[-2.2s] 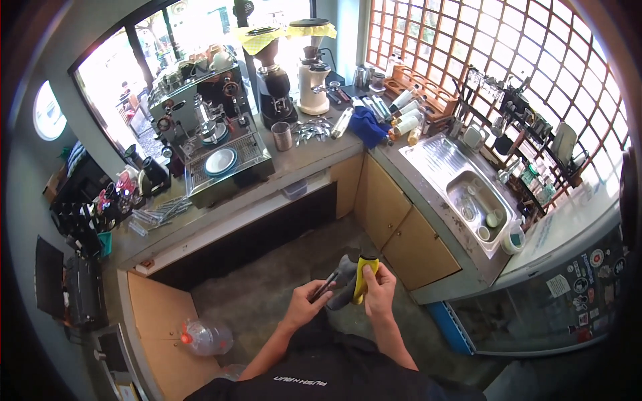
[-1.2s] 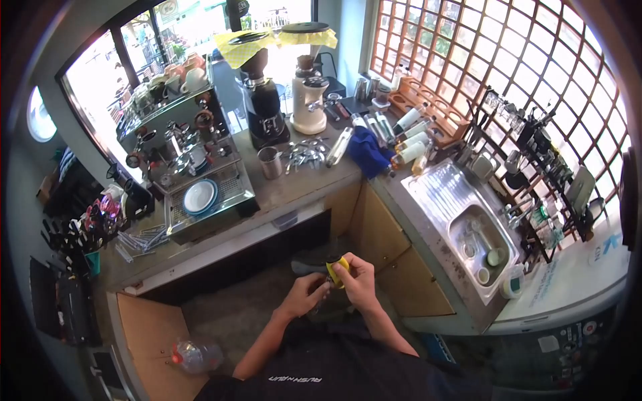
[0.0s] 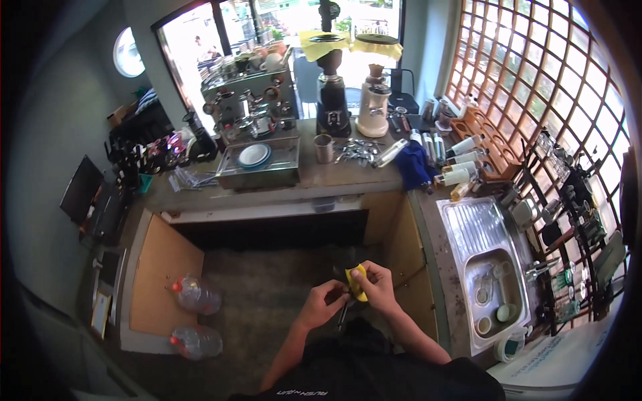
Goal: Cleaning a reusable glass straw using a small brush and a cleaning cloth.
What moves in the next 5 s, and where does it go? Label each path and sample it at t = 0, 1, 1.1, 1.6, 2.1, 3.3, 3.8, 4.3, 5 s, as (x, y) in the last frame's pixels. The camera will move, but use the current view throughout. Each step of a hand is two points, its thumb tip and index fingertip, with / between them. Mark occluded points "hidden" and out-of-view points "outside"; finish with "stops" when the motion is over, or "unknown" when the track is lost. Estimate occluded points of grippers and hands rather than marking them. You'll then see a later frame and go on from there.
yellow and grey cleaning cloth: (355, 282) (219, 365) (218, 368) (211, 367) (210, 325) (204, 296) (173, 352) outside (139, 400)
long thin reusable straw: (343, 312) (195, 350) (191, 352) (171, 348) (175, 295) (168, 285) (159, 341) outside outside
left hand: (347, 297)/(345, 291) (201, 357)/(196, 353) (196, 358)/(191, 354) (164, 346)/(164, 345) (196, 312)/(194, 305) (182, 294)/(184, 289) (184, 367)/(180, 362) outside outside
right hand: (353, 272)/(352, 276) (214, 362)/(216, 359) (212, 366)/(216, 363) (206, 365)/(210, 366) (204, 319)/(210, 324) (198, 284)/(199, 288) (171, 359)/(173, 358) outside (131, 395)/(133, 395)

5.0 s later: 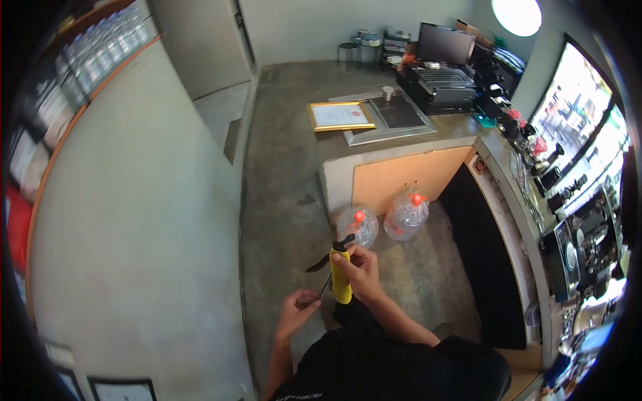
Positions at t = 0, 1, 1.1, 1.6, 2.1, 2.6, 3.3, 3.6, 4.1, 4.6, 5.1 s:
yellow and grey cleaning cloth: (340, 274) (353, 188) (338, 180) (290, 151) (264, 145) (286, 114) (295, 82) (297, 70) (283, 61) (302, 56) (323, 55)
long thin reusable straw: (326, 283) (332, 200) (318, 191) (281, 165) (259, 162) (274, 130) (306, 83) (297, 70) (289, 57) (309, 51) (331, 46)
left hand: (319, 302)/(316, 296) (314, 217)/(317, 215) (302, 209)/(305, 207) (272, 186)/(274, 183) (254, 183)/(256, 181) (265, 145)/(266, 144) (292, 98)/(292, 98) (288, 85)/(289, 85) (280, 68)/(280, 68) (298, 62)/(300, 61) (327, 50)/(329, 50)
right hand: (335, 254)/(339, 259) (349, 175)/(350, 177) (336, 165)/(339, 170) (297, 135)/(297, 141) (264, 132)/(267, 138) (291, 103)/(290, 107) (296, 80)/(294, 83) (292, 71)/(290, 73) (284, 61)/(284, 61) (302, 54)/(304, 54) (322, 54)/(324, 55)

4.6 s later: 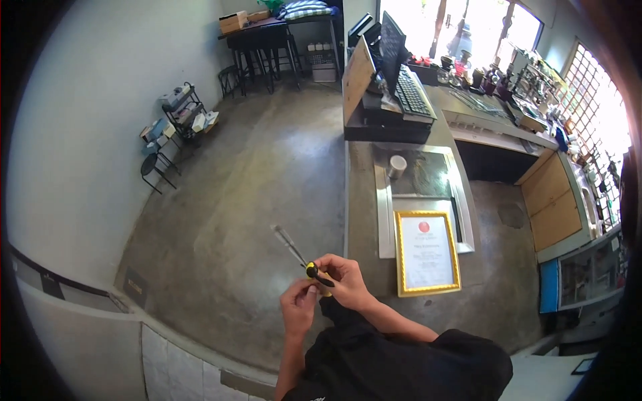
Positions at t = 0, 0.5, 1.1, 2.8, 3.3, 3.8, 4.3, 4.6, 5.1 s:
yellow and grey cleaning cloth: (318, 276) (320, 223) (332, 227) (279, 133) (294, 96) (308, 75) (281, 56) (274, 55) (284, 59)
long thin reusable straw: (292, 249) (294, 192) (307, 179) (282, 117) (306, 91) (303, 84) (280, 64) (274, 62) (284, 64)
left hand: (315, 286)/(314, 283) (307, 207)/(307, 203) (312, 185)/(312, 181) (270, 137)/(270, 134) (292, 106)/(294, 105) (298, 96)/(299, 97) (277, 75)/(280, 74) (275, 69)/(278, 69) (280, 72)/(281, 73)
right hand: (315, 273)/(312, 267) (317, 223)/(319, 220) (326, 223)/(330, 220) (277, 132)/(279, 130) (301, 92)/(302, 91) (311, 72)/(311, 71) (285, 54)/(287, 52) (279, 52)/(281, 51) (291, 55)/(293, 54)

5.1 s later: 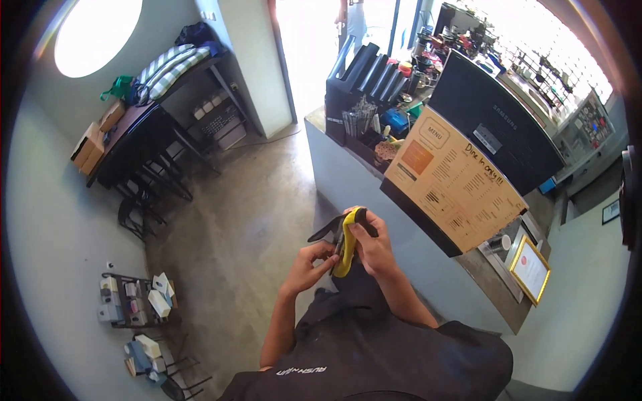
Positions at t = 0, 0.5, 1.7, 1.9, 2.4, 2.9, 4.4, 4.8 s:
yellow and grey cleaning cloth: (345, 239) (372, 182) (369, 135) (360, 144) (362, 140) (360, 142) (436, 297) (428, 238)
long thin reusable straw: (339, 242) (336, 201) (364, 127) hidden hidden hidden hidden hidden
left hand: (337, 256)/(335, 254) (337, 206)/(338, 203) (349, 151)/(348, 135) (346, 145)/(352, 130) (356, 140)/(361, 115) (353, 141)/(362, 115) (438, 286)/(449, 284) (426, 219)/(433, 216)
right hand: (351, 221)/(347, 213) (381, 183)/(384, 164) (367, 132)/(369, 127) (361, 139)/(364, 136) (356, 136)/(365, 131) (356, 140)/(364, 140) (433, 288)/(445, 292) (416, 228)/(426, 228)

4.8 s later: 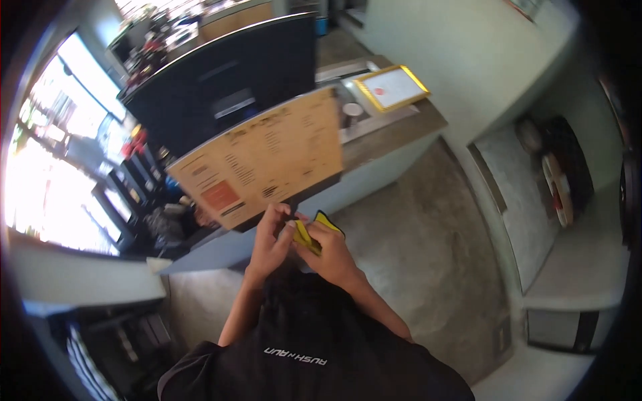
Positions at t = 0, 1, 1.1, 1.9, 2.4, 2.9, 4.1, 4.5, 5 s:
yellow and grey cleaning cloth: (313, 231) (197, 222) (198, 223) hidden hidden hidden hidden hidden hidden
left hand: (292, 223)/(291, 214) (197, 227)/(187, 200) (198, 228)/(190, 199) (204, 219)/(195, 208) (203, 226)/(200, 215) (202, 225)/(198, 213) (201, 220)/(192, 211) stops
right hand: (297, 243)/(301, 230) (209, 202)/(214, 182) (207, 202)/(210, 182) (201, 204)/(202, 200) (200, 204)/(202, 200) (194, 202)/(192, 198) (190, 205)/(190, 200) (192, 207)/(193, 201) (192, 206)/(196, 201)

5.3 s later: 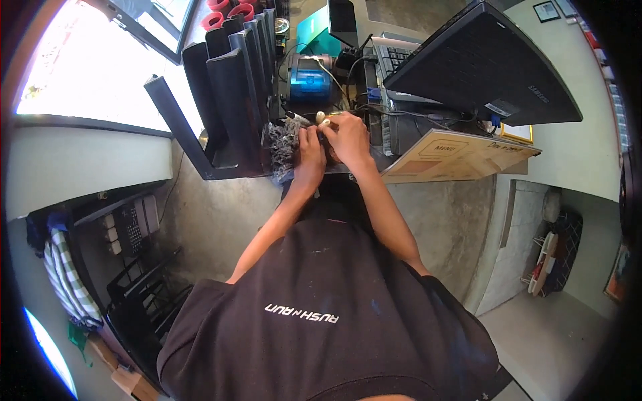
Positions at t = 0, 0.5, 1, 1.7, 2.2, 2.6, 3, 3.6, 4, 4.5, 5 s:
yellow and grey cleaning cloth: hidden hidden hidden hidden hidden hidden hidden hidden (363, 195) (418, 221) (496, 245)
left hand: (319, 144)/(316, 128) (321, 143)/(319, 129) (323, 147)/(319, 131) (322, 143)/(316, 134) (322, 141)/(313, 126) (324, 140)/(312, 114) (325, 141)/(311, 111) (340, 166)/(329, 130) (369, 186)/(383, 157) (428, 190)/(425, 162) (501, 241)/(515, 234)
right hand: (323, 126)/(329, 120) (324, 124)/(330, 121) (329, 126)/(333, 120) (323, 131)/(325, 121) (323, 127)/(326, 121) (324, 131)/(327, 123) (328, 129)/(329, 118) (331, 147)/(332, 133) (389, 189)/(394, 170) (466, 219)/(475, 204) (509, 249)/(517, 241)

